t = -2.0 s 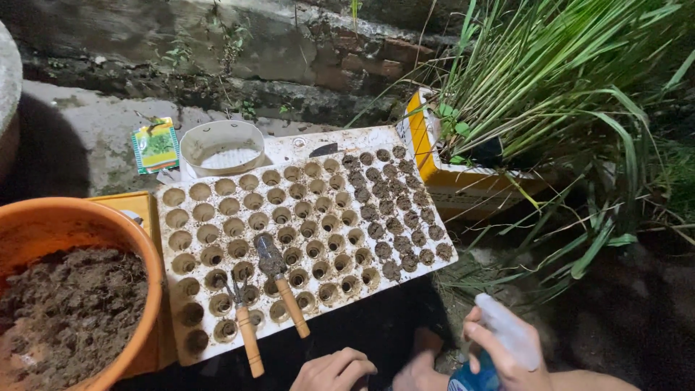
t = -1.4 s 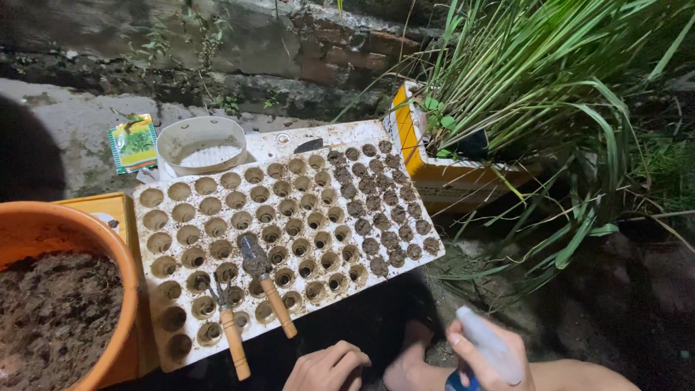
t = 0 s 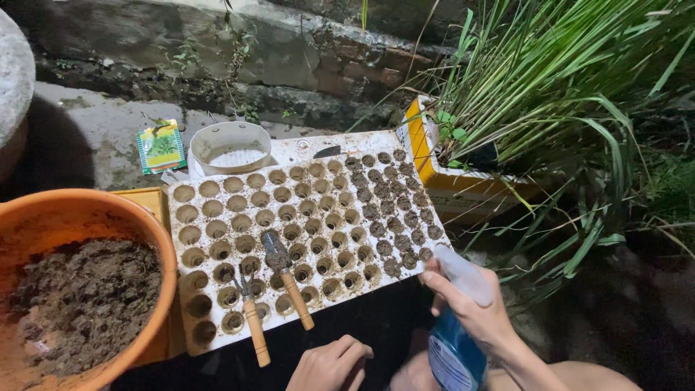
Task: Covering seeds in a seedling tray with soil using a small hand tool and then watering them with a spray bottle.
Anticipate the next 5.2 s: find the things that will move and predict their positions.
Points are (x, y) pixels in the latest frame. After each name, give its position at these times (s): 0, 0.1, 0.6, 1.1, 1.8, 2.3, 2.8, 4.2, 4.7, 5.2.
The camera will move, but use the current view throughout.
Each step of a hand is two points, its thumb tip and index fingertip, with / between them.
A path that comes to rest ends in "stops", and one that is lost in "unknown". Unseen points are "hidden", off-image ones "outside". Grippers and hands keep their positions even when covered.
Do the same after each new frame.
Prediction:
blue spray bottle with white trigger head: (458, 324) (456, 319) (446, 296) (436, 265) (442, 265) (473, 345) (463, 363) (430, 348) (429, 325) (428, 291)
left hand: (354, 366)/(363, 354) (352, 366)/(361, 354) (351, 366)/(357, 356) (349, 369)/(358, 358) stops
right hand: (427, 278)/(422, 268) (419, 275)/(420, 238) (404, 245)/(401, 225) (396, 211)/(406, 229) (396, 208)/(395, 186) (438, 308)/(432, 283) (430, 340)/(432, 309) (387, 296)/(384, 301) (381, 271)/(397, 294) (378, 240)/(380, 236)

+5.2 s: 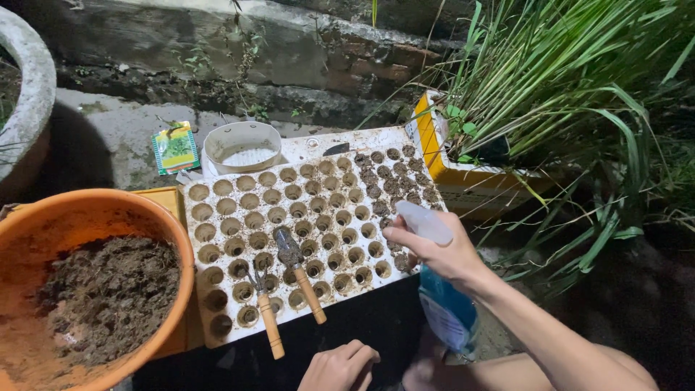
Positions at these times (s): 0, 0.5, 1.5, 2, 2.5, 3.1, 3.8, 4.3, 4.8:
blue spray bottle with white trigger head: (441, 287) (447, 275) (484, 267) (438, 220) (436, 209) stops
small trowel with wooden handle: (300, 274) (300, 274) (300, 274) (300, 274) (300, 274) (300, 274) (377, 215) (477, 248) (443, 273)
small hand rake with wooden handle: (265, 307) (265, 307) (265, 307) (265, 307) (265, 307) (254, 313) (282, 292) (372, 266) (376, 266)
left hand: (362, 370)/(371, 358) (362, 369)/(371, 360) (350, 367)/(355, 365) (341, 373)/(340, 375) outside/(341, 385) (270, 334)/(252, 380) (275, 322)/(278, 316) (363, 275)/(351, 284) (368, 277)/(355, 287)
right hand: (389, 236)/(391, 232) (401, 231)/(395, 219) (492, 245)/(500, 224) (431, 227)/(435, 217) (441, 217)/(446, 212) (379, 283)/(373, 283) (389, 237)/(379, 229) (500, 262)/(488, 256) (460, 291)/(447, 292)

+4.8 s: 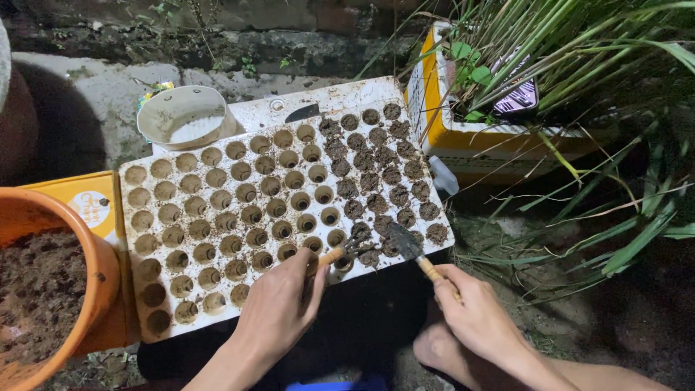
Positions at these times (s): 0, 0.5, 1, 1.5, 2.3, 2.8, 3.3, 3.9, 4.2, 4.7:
small trowel with wooden handle: (421, 261) (415, 244) (410, 253) (426, 230) (428, 252) (439, 255) (423, 255) (434, 239) (442, 249) (439, 252)
small hand rake with wooden handle: (331, 255) (313, 249) (311, 256) (324, 250) (333, 247) (317, 243) (328, 243) (308, 245) stops
left hand: (324, 266)/(310, 277) (303, 265)/(292, 269) (302, 272)/(288, 281) (317, 265)/(308, 263) (322, 263)/(317, 249) (307, 257)/(302, 243) (315, 262)/(308, 249) (297, 262)/(290, 247) stops
right hand: (440, 282)/(429, 281) (432, 268)/(422, 250) (426, 274)/(416, 254) (437, 252)/(426, 229) (449, 267)/(439, 255) (465, 264)/(452, 257) (442, 267)/(431, 253) (452, 244)/(442, 241) (470, 245)/(460, 253) (462, 248)/(462, 267)

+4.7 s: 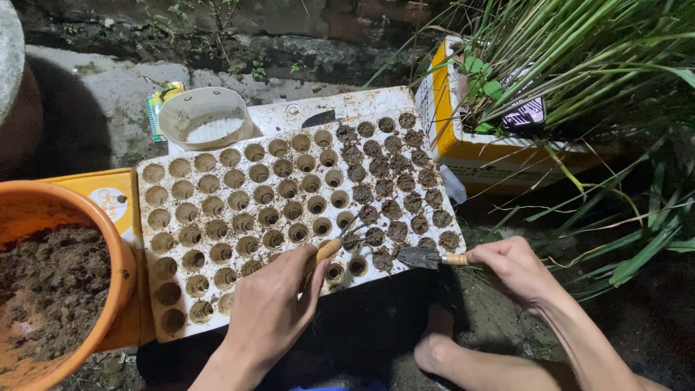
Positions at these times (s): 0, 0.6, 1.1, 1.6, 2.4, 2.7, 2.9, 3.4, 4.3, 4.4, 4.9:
small trowel with wooden handle: (447, 260) (415, 246) (419, 248) (426, 246) (414, 228) (416, 225) (416, 225) (415, 228) (408, 211) stops
small hand rake with wooden handle: (329, 248) (341, 246) (329, 246) (319, 246) (335, 221) (329, 214) (315, 205) (309, 205) stops
left hand: (320, 261)/(314, 250) (335, 256)/(324, 249) (330, 257)/(317, 265) (315, 256)/(300, 274) (333, 232)/(319, 237) (329, 225)/(313, 234) (311, 219)/(306, 226) (307, 218)/(301, 223) stops
right hand: (471, 257)/(471, 275) (434, 256)/(428, 248) (441, 253)/(433, 254) (446, 249)/(439, 249) (430, 232)/(425, 232) (433, 229)/(425, 230) (431, 235)/(427, 228) (433, 239)/(427, 234) (424, 223)/(422, 215) (425, 218)/(422, 214) (431, 222)/(425, 222)

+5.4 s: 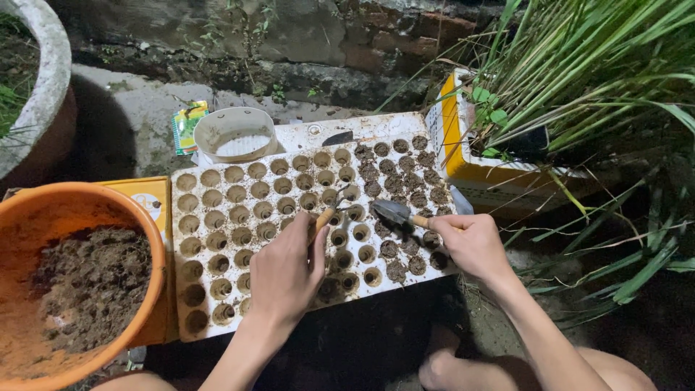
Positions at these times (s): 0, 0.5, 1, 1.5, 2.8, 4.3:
small trowel with wooden handle: (417, 220) (418, 227) (361, 251) (337, 264) (353, 251) (111, 310)
small hand rake with wooden handle: (325, 216) (303, 230) (238, 279) (232, 309) (239, 294) outside
left hand: (324, 227)/(316, 234) (300, 239)/(293, 239) (234, 291)/(229, 288) (232, 354)/(215, 332) (235, 311)/(221, 319) outside
right hand: (436, 230)/(429, 225) (435, 233)/(428, 231) (378, 262)/(371, 254) (354, 275)/(351, 276) (374, 271)/(371, 254) (104, 318)/(131, 306)

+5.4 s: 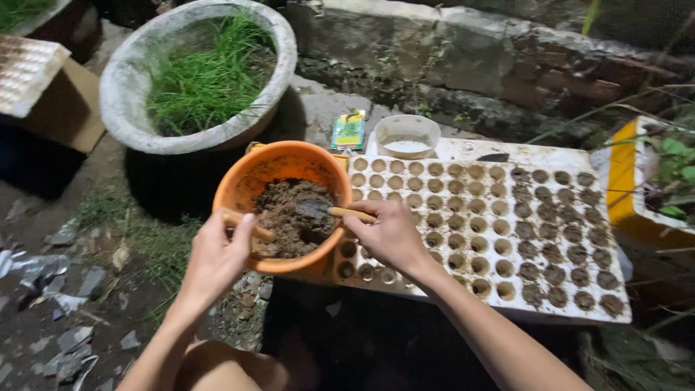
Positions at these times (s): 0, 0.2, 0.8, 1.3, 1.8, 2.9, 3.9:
small trowel with wooden handle: (335, 212) (364, 206) (498, 196) (615, 274) (611, 302) (566, 292) (276, 197)
small hand rake with wooden handle: (256, 230) (259, 228) (312, 201) (492, 257) (532, 274) (287, 195) (231, 220)
left hand: (251, 219)/(257, 229) (248, 214)/(250, 229) (294, 187)/(301, 197) (495, 262)/(494, 262) (528, 290)/(524, 281) (263, 179)/(264, 199) (227, 198)/(227, 215)
right hand: (341, 223)/(338, 215) (373, 211)/(372, 202) (526, 204)/(519, 198) (637, 292)/(628, 272) (615, 323)/(604, 294) (577, 310)/(575, 290) (263, 189)/(279, 192)

